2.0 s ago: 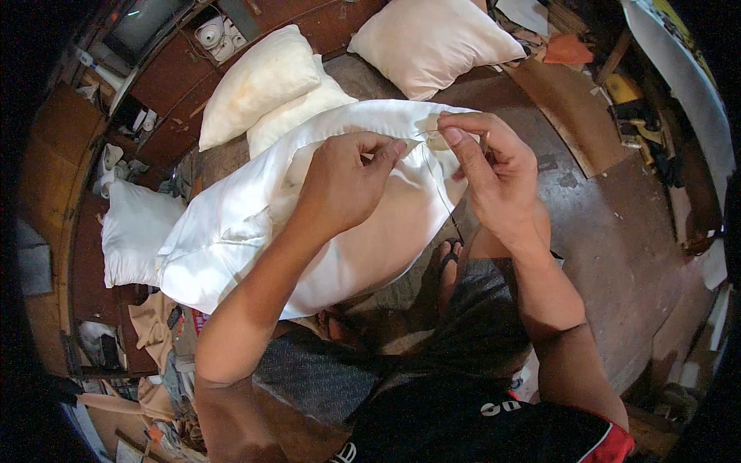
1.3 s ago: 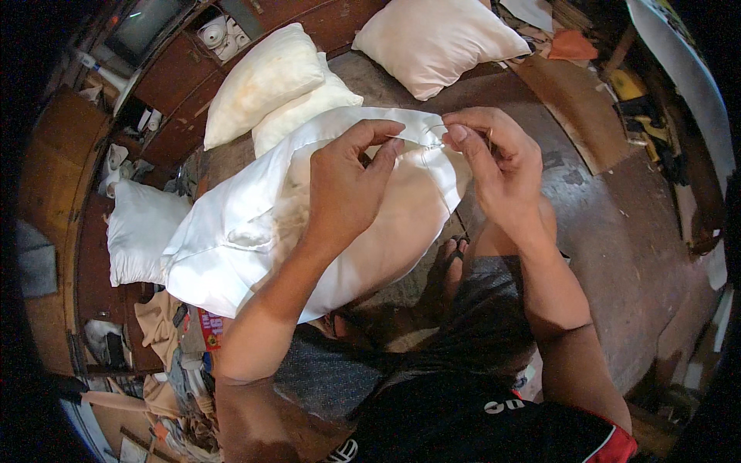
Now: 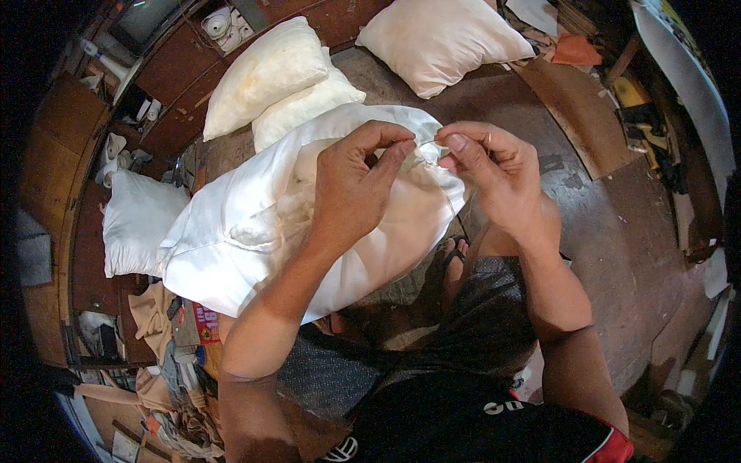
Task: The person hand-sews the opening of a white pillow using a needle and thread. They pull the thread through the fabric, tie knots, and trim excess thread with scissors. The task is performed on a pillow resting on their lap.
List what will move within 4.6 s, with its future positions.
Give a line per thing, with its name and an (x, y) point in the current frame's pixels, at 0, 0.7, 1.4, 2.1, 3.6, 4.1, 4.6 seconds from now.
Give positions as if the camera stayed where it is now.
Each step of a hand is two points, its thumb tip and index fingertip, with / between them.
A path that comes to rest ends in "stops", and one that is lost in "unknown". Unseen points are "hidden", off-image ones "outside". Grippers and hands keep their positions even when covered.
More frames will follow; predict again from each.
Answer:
sewing needle with thread: (430, 142) (433, 143) (433, 146) (434, 141) (426, 144) (424, 148) (413, 161)
right hand: (455, 141)/(442, 137) (457, 132)/(441, 130) (457, 136)/(439, 135) (462, 132)/(442, 134) (456, 144)/(441, 136) (453, 148)/(436, 140) (441, 167)/(431, 158)

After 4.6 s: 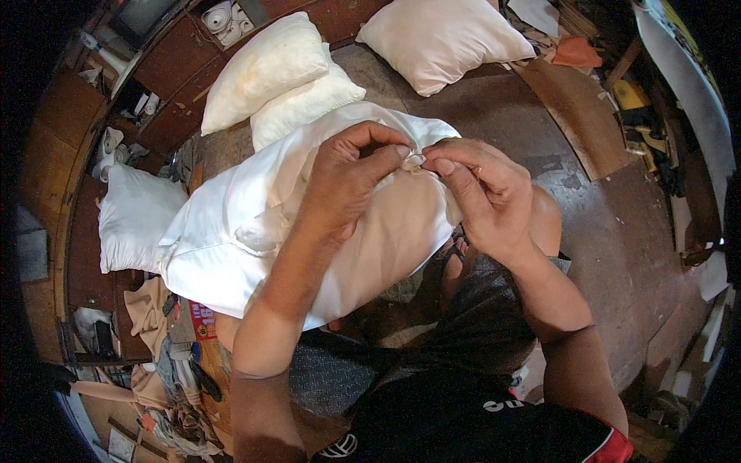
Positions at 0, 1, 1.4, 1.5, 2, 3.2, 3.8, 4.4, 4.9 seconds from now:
sewing needle with thread: (419, 157) (415, 164) (437, 144) (440, 147) (436, 153) (447, 158) stops
left hand: (405, 153)/(408, 145) (403, 160)/(407, 152) (406, 149)/(399, 134) (404, 170)/(395, 151) (400, 208)/(391, 197) (411, 188)/(412, 178) (413, 188)/(414, 178) (419, 189)/(419, 179) (423, 186)/(415, 178)
right hand: (447, 164)/(437, 155) (438, 170)/(426, 164) (460, 141)/(445, 134) (462, 140)/(449, 131) (459, 145)/(446, 138) (472, 151)/(458, 144) (465, 157)/(455, 147) (468, 153)/(460, 148) (470, 154)/(461, 149)

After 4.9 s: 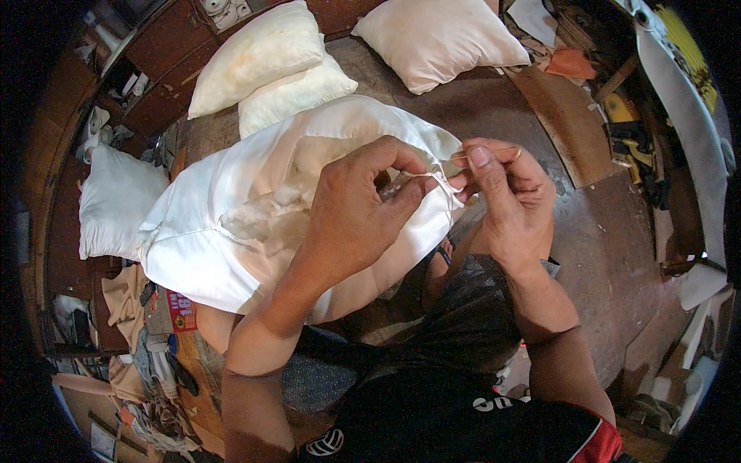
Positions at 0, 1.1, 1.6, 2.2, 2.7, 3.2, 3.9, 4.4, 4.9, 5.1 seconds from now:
sewing needle with thread: (450, 160) (446, 168) (438, 176) (429, 180) (441, 165) (443, 161) (433, 167) (428, 158) (407, 148) (407, 146)
left hand: (425, 182)/(418, 173) (419, 185)/(417, 174) (413, 191)/(414, 175) (414, 196)/(414, 175) (419, 184)/(417, 169) (419, 177)/(420, 169) (422, 180)/(418, 173) (411, 168)/(402, 160) (398, 158)/(390, 153) (396, 158)/(388, 151)
right hand: (476, 153)/(466, 148) (469, 155)/(456, 153) (461, 165)/(448, 163) (451, 172)/(438, 167) (466, 152)/(449, 146) (473, 148)/(455, 143) (460, 159)/(442, 156) (461, 147)/(439, 146) (463, 168)/(445, 145) (492, 148)/(470, 122)

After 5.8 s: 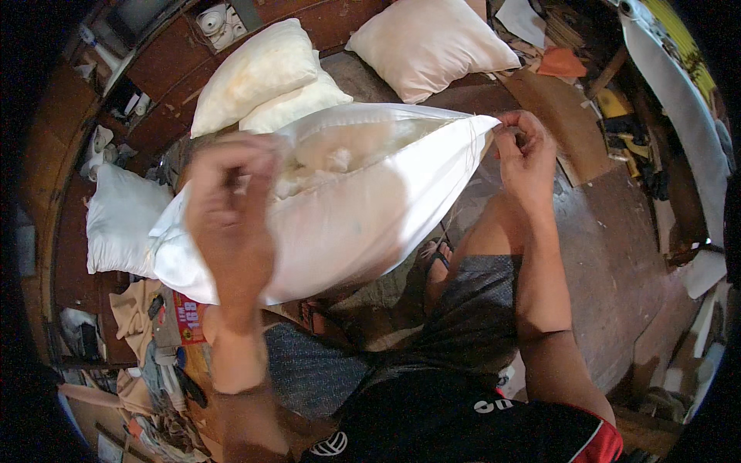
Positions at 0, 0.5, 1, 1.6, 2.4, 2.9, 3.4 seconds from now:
white satin pillow with open seam: (321, 204) (305, 207) (307, 207) (315, 198) (315, 198) (310, 201) (306, 203)
sewing needle with thread: (264, 150) (77, 308) hidden hidden (437, 257) (545, 157) (460, 116)
left hand: (257, 163)/(250, 161) (75, 321)/(74, 311) (127, 400)/(129, 398) (102, 369)/(104, 358) (350, 293)/(332, 262) (406, 151)/(388, 148) (396, 153)/(392, 145)
right hand: (495, 130)/(494, 125) (481, 127)/(480, 124) (484, 124)/(484, 120) (501, 123)/(499, 112) (449, 252)/(444, 233) (525, 151)/(534, 114) (483, 132)/(472, 116)

